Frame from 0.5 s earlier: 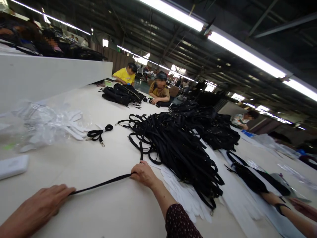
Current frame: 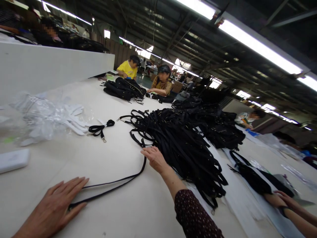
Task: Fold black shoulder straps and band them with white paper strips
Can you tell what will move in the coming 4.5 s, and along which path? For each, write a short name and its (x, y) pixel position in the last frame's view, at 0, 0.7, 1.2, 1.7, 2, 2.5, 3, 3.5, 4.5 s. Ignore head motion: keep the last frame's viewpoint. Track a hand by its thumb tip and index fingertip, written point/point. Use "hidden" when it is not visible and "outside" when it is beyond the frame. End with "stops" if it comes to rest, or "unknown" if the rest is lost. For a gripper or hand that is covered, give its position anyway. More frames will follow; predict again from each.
black shoulder strap with metal clasps: (119, 181) (110, 166) (121, 158) (131, 163) (123, 165) (119, 172) (106, 166) (106, 168) (116, 174)
left hand: (82, 203)/(88, 181) (62, 192)/(72, 182) (68, 189)/(73, 172) (117, 172)/(122, 158) (108, 167)/(112, 165) (106, 179)/(110, 176) (100, 170)/(102, 169) (99, 169)/(102, 168) (109, 179)/(115, 173)
right hand: (149, 155)/(140, 153) (154, 145)/(154, 145) (160, 150)/(159, 151) (162, 153)/(162, 154) (158, 157)/(160, 158) (155, 160)/(156, 162) (112, 177)/(107, 170) (112, 202)/(102, 203) (123, 171)/(125, 172)

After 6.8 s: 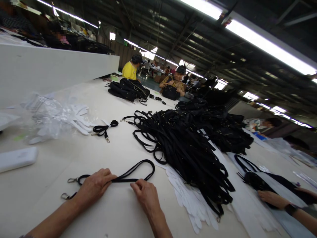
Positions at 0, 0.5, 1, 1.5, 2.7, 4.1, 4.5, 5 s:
black shoulder strap with metal clasps: (120, 178) (120, 185) (116, 188) (111, 188) (111, 187) (99, 177) (99, 181) (104, 187)
left hand: (111, 181)/(117, 178) (113, 192)/(122, 192) (108, 193)/(114, 191) (106, 189)/(112, 187) (103, 191)/(108, 185) (101, 175)/(104, 170) (100, 180)/(103, 175) (106, 187)/(106, 184)
right hand: (134, 183)/(135, 189) (126, 176)/(125, 177) (122, 188)/(120, 189) (117, 193)/(115, 181) (119, 189)/(116, 183) (167, 167)/(165, 169) (168, 166)/(163, 166) (166, 171)/(164, 169)

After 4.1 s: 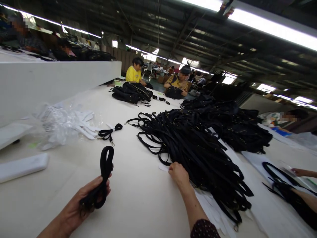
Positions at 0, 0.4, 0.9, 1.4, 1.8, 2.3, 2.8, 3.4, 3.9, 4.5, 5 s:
black shoulder strap with metal clasps: (103, 181) (103, 185) (108, 192) (108, 194) (117, 186) (112, 188) (117, 194) (111, 191) (113, 192) (114, 189) hidden
white paper strip: hidden hidden hidden (169, 160) (118, 173) (126, 199) (115, 196) (113, 197) (115, 210) (113, 202) (114, 200)
left hand: (104, 180)/(108, 175) (103, 185)/(107, 180) (110, 192)/(111, 188) (109, 195)/(111, 191) (118, 186)/(119, 174) (114, 188)/(116, 183) (111, 195)/(117, 187) (110, 192)/(116, 185) (108, 193)/(113, 184) (108, 193)/(113, 184) unknown
right hand: (173, 170)/(171, 172) (173, 169)/(169, 169) (172, 174)/(170, 172) (166, 168)/(164, 168) (127, 179)/(124, 177) (120, 194)/(118, 185) (119, 210)/(109, 206) (119, 199)/(110, 198) (125, 207)/(118, 207) (123, 223)/(122, 219) unknown

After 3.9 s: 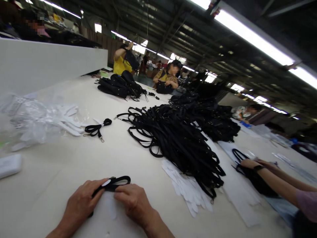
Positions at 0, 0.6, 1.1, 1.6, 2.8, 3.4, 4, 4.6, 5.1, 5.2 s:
white paper strip: (111, 202) (109, 195) (109, 193) (110, 192) (111, 196) (108, 189) (107, 182) (106, 179) stops
right hand: (121, 198)/(115, 198) (120, 212)/(119, 208) unknown

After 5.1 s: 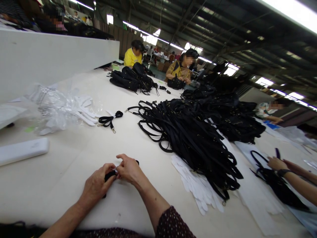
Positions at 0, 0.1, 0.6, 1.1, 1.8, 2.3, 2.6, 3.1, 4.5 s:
right hand: (120, 169)/(114, 158) (120, 169)/(114, 160) (119, 169)/(118, 168) (120, 171)/(116, 165) (120, 174)/(117, 161) (120, 170)/(118, 157) (119, 169)/(116, 157) (119, 171)/(112, 164) (122, 178)/(119, 173)

